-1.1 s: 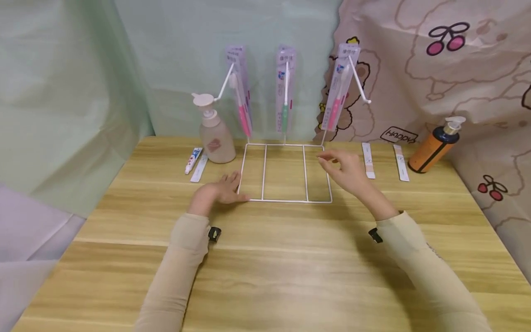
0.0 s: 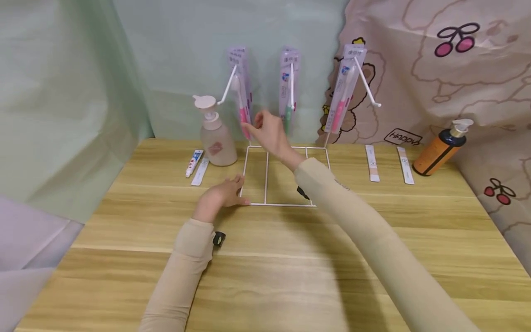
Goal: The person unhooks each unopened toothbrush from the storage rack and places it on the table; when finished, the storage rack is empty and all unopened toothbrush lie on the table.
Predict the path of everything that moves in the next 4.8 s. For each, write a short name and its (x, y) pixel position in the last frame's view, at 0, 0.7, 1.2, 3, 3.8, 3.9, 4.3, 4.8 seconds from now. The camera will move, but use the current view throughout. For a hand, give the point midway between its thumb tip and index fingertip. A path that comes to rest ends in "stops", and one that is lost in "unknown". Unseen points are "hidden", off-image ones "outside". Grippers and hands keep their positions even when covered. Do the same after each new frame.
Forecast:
packaged pink toothbrush: (241, 95) (237, 103) (239, 119) (247, 201) (256, 265) (255, 268) (249, 268) (245, 271)
right hand: (239, 123) (226, 126) (234, 146) (238, 224) (244, 274) (243, 275) (238, 277) (240, 281)

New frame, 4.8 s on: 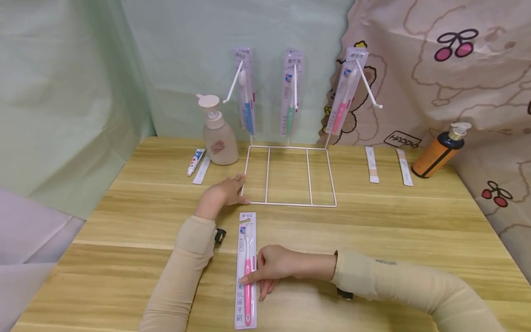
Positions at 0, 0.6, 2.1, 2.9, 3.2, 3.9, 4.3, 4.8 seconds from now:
packaged blue toothbrush: (246, 94) (246, 94) (250, 103) (249, 141) (247, 145) (249, 151) (276, 201) (287, 263)
right hand: (242, 277) (255, 185) (248, 140) (258, 184) (259, 197) (259, 207) (275, 239) (283, 293)

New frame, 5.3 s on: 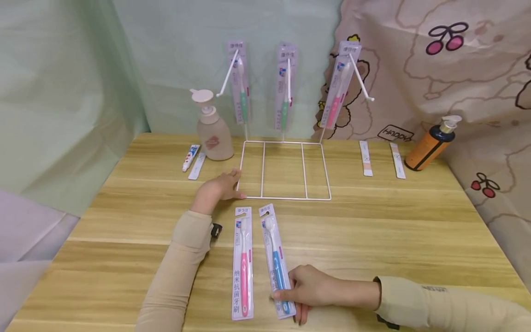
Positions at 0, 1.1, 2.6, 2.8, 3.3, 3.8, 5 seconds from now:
packaged green toothbrush: (240, 84) (240, 84) (240, 81) (240, 82) (242, 84) (243, 101) (236, 141)
right hand: (271, 301) (270, 265) (230, 104) (231, 107) (235, 117) (244, 142) (247, 188)

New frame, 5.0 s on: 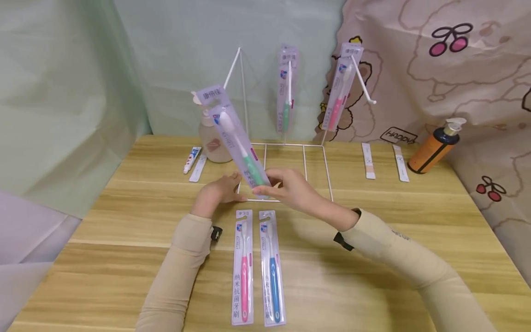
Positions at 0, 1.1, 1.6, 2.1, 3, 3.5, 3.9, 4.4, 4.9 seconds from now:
packaged green toothbrush: (236, 143) (309, 239) (308, 257) (303, 263) stops
right hand: (246, 190) (307, 271) (302, 286) (300, 299) (301, 280) (299, 197) (291, 150) (280, 123) (274, 123)

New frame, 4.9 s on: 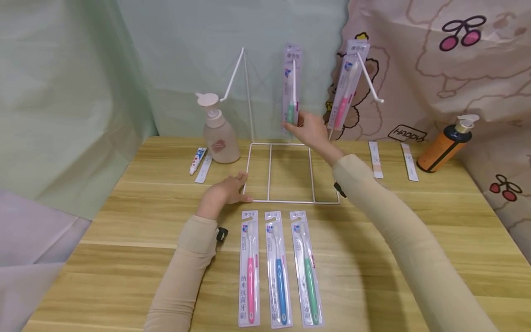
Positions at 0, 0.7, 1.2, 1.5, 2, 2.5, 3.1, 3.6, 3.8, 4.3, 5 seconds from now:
packaged green toothbrush: (292, 90) (300, 108) (310, 124) (315, 136) (318, 142) (328, 142) (343, 205) (340, 245) (346, 257) (342, 265) (342, 267)
right hand: (279, 123) (299, 141) (316, 159) (325, 172) (331, 183) (340, 188) (344, 239) (339, 272) (341, 281) (338, 290) (338, 292)

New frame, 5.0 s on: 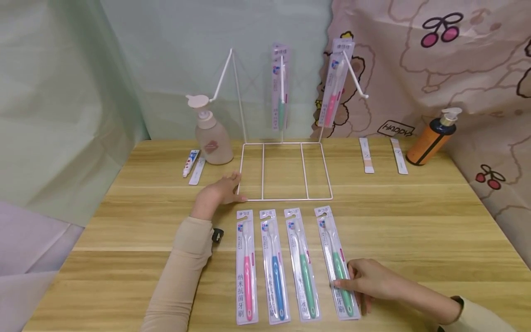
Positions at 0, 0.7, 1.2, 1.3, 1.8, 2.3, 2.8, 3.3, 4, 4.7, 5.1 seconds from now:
packaged green toothbrush: (280, 89) (280, 89) (280, 89) (280, 89) (280, 89) (276, 88) (277, 87) (284, 92) (295, 106) (310, 128) (313, 138)
right hand: (332, 286) (336, 284) (318, 215) (314, 197) (295, 143) (276, 117) (273, 112) (284, 120) (309, 138) (332, 159) (340, 168)

